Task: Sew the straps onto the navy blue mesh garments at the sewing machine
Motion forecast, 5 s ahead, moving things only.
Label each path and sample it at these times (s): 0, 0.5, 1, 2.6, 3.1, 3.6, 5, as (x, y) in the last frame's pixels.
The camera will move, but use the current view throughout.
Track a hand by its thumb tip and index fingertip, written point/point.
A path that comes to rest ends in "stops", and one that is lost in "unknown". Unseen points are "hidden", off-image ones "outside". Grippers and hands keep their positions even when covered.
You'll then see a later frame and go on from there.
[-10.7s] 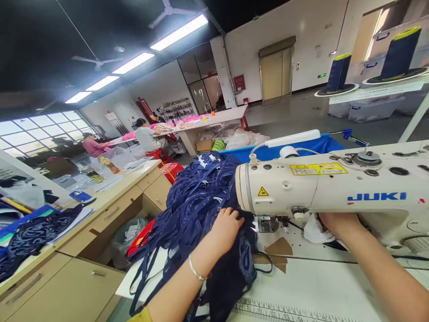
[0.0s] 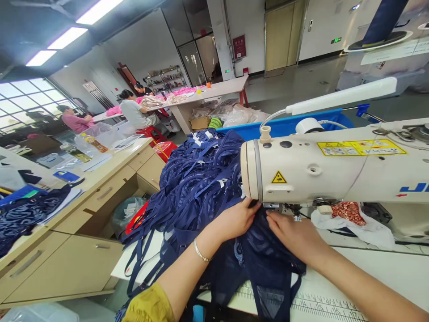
navy mesh garment: (258, 255) (256, 250) (258, 251) (255, 245) (256, 246) (255, 246) (253, 245)
left hand: (253, 215)/(264, 206) (250, 214)/(265, 210) (251, 212)/(262, 208) (252, 214)/(254, 186) (252, 213)/(256, 201) stops

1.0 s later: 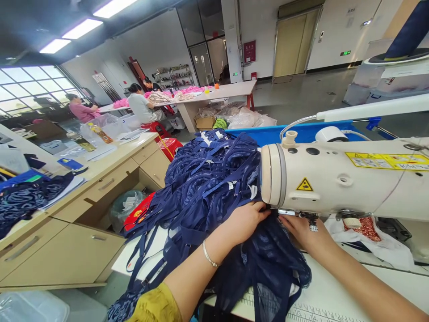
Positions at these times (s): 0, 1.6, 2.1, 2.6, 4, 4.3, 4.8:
navy mesh garment: (265, 258) (262, 252) (263, 253) (262, 253) (259, 251) stops
left hand: (259, 217)/(270, 213) (261, 219)/(264, 191) (260, 218)/(264, 206) (260, 217)/(263, 209) (259, 217)/(264, 206) stops

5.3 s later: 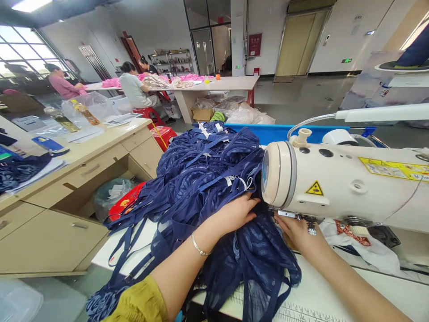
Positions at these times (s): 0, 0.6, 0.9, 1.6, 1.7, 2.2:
left hand: (255, 216)/(261, 204) (255, 216)/(260, 206) (255, 217)/(263, 209) (256, 215)/(263, 215) stops

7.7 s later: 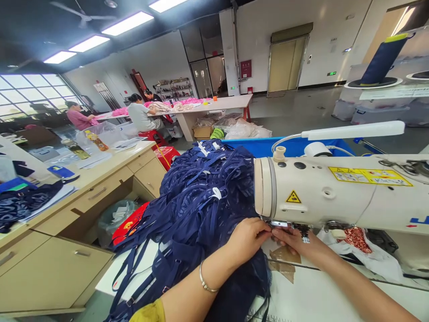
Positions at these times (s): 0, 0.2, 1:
left hand: (270, 234)/(272, 236) (268, 233)/(270, 234) (259, 226)/(262, 225)

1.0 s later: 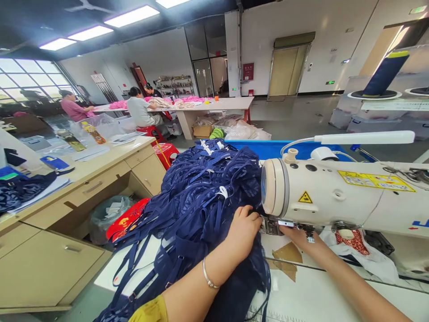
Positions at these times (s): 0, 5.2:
left hand: (262, 226)/(264, 224) (260, 204)/(246, 192)
right hand: (277, 221)/(273, 221) (275, 251)/(267, 245)

